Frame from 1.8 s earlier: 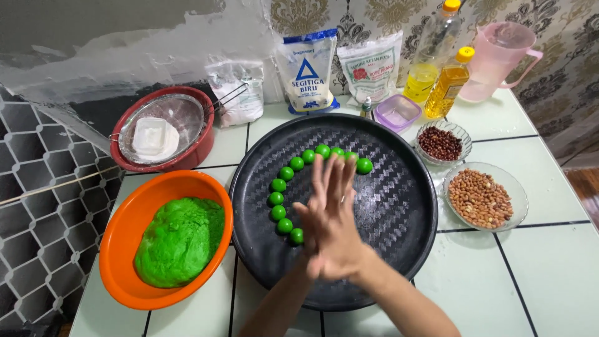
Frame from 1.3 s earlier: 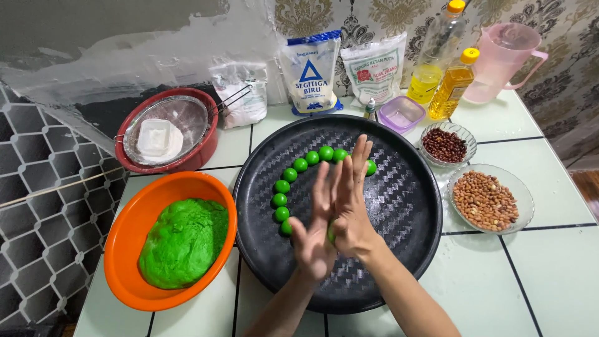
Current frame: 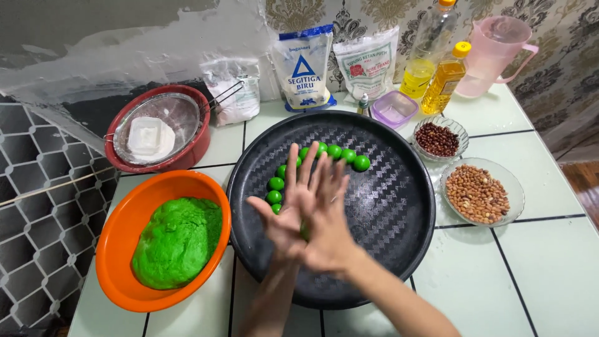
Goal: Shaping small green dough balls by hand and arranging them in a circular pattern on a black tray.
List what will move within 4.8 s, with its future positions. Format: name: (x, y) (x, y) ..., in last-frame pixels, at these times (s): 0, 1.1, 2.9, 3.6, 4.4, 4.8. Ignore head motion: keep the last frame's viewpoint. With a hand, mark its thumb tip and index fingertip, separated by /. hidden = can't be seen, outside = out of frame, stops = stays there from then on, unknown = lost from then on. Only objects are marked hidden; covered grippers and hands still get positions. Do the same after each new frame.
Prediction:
small green dough piece: (304, 229) (316, 227) hidden (315, 211) (310, 214) (307, 216)
left hand: (260, 202)/(307, 155) (272, 208)/(312, 161) (283, 180)/(320, 150) (282, 167)/(325, 143) (258, 188)/(297, 140) (251, 195)/(295, 140)
right hand: (290, 236)/(302, 174) (292, 237)/(317, 166) (305, 217)/(318, 148) (316, 169)/(327, 131) (296, 204)/(298, 146) (311, 204)/(314, 140)

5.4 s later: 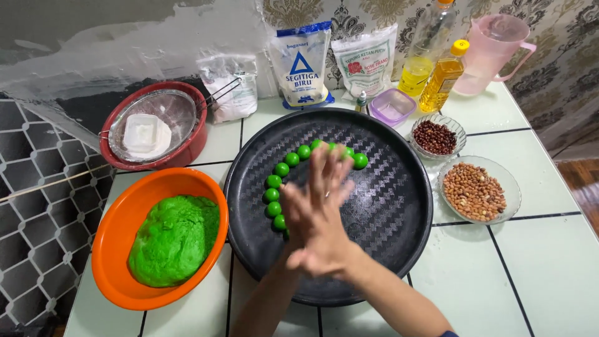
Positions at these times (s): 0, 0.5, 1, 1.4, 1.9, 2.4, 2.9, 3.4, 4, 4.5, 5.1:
small green dough piece: hidden hidden (313, 204) (305, 215) (303, 219) (300, 213) (293, 205) (294, 203) (302, 179) (300, 210) (297, 220)
left hand: (274, 182)/(317, 145) (269, 183)/(314, 150) (260, 169)/(309, 137) (263, 170)/(308, 140) (260, 172)/(306, 138) (257, 169)/(305, 135) (242, 169)/(287, 135) (245, 169)/(293, 137) (252, 166)/(294, 142) (248, 177)/(307, 142) (253, 167)/(301, 134)
right hand: (283, 256)/(289, 180) (298, 185)/(310, 129) (340, 161)/(353, 109) (308, 163)/(321, 121) (323, 164)/(330, 124) (297, 162)/(306, 125) (297, 185)/(288, 158) (297, 204)/(300, 168) (299, 188)/(289, 176) (305, 153)/(314, 123) (279, 175)/(284, 137)

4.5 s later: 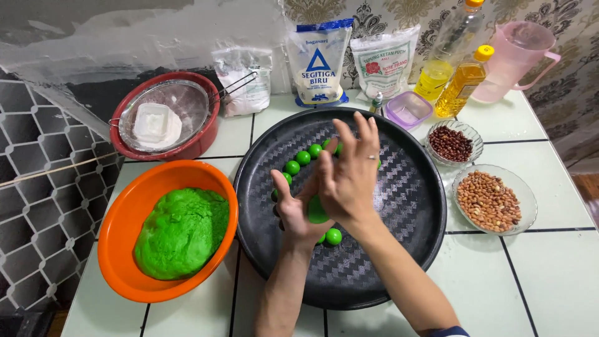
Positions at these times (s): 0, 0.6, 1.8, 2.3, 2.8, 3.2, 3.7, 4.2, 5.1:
left hand: (266, 172)/(328, 140) (274, 163)/(324, 132) (286, 163)/(325, 146) (280, 158)/(327, 142) (276, 160)/(321, 146) (278, 160)/(318, 146) (285, 161)/(321, 148) (296, 169)/(330, 157) (295, 168)/(325, 157)
right hand: (326, 152)/(338, 121) (297, 172)/(304, 134) (325, 158)/(314, 132) (487, 178)/(481, 169) (496, 200)/(484, 190) (497, 205)/(479, 188) (476, 192)/(476, 183) (335, 208)/(331, 206) (339, 201)/(312, 197)

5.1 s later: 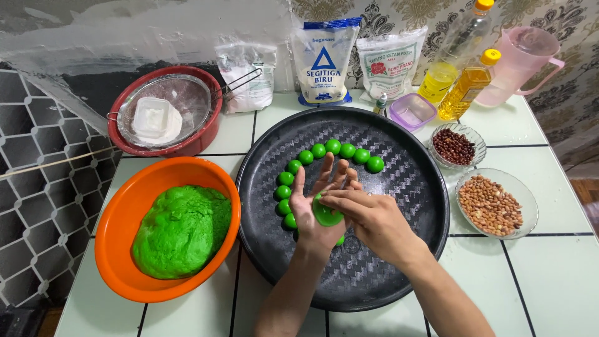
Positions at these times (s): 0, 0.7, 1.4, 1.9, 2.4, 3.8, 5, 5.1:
left hand: (300, 168)/(331, 157) (298, 168)/(328, 158) (299, 166)/(328, 156) (300, 168)/(329, 159) (299, 168)/(328, 158) (290, 171)/(320, 156) (297, 197)/(331, 146) (296, 194)/(325, 141)
right hand: (348, 203)/(321, 198) (340, 206)/(341, 209) (324, 206)/(319, 204) (331, 213)/(325, 207) (329, 211)/(320, 210) (336, 230)/(319, 220) (329, 202)/(324, 186) (330, 203)/(326, 187)

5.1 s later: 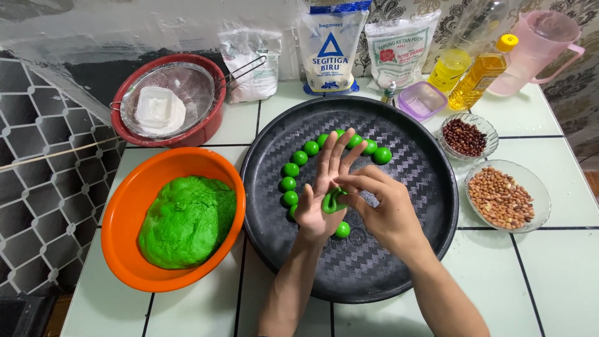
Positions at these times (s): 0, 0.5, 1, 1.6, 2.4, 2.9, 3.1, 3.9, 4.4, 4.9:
small green dough piece: (334, 200) (334, 187) (325, 181) (329, 189) (334, 198) (329, 193) (333, 194) (323, 188) stops
left hand: (303, 188)/(333, 133) (297, 161)/(329, 136) (290, 155)/(326, 140) (293, 155)/(326, 139) (304, 165)/(342, 142) (297, 164)/(323, 144) (303, 168)/(327, 148) (290, 159)/(324, 142) (292, 161)/(326, 144) (286, 163)/(322, 140)

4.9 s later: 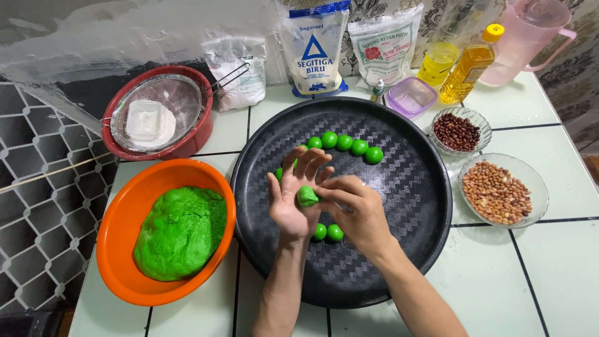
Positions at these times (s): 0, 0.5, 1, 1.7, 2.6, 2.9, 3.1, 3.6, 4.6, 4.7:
small green dough piece: (307, 197) (308, 194) (307, 198) (312, 199) (320, 194) (322, 194) (319, 192) (316, 192) (323, 200) (343, 210)
left hand: (266, 174)/(301, 149) (277, 178)/(300, 155) (281, 179)/(302, 156) (280, 176)/(304, 154) (300, 211)/(326, 168) (303, 210)/(329, 168) (294, 203)/(322, 165) (284, 186)/(312, 161) (295, 170)/(321, 150) (305, 182)/(338, 154)
right hand: (318, 202)/(316, 190) (311, 200)/(313, 185) (322, 196)/(309, 186) (325, 202)/(317, 194) (331, 194)/(330, 176) (331, 193)/(330, 177) (330, 197)/(321, 184) (327, 194)/(319, 188) (358, 187)/(349, 162) (364, 203)/(361, 150)

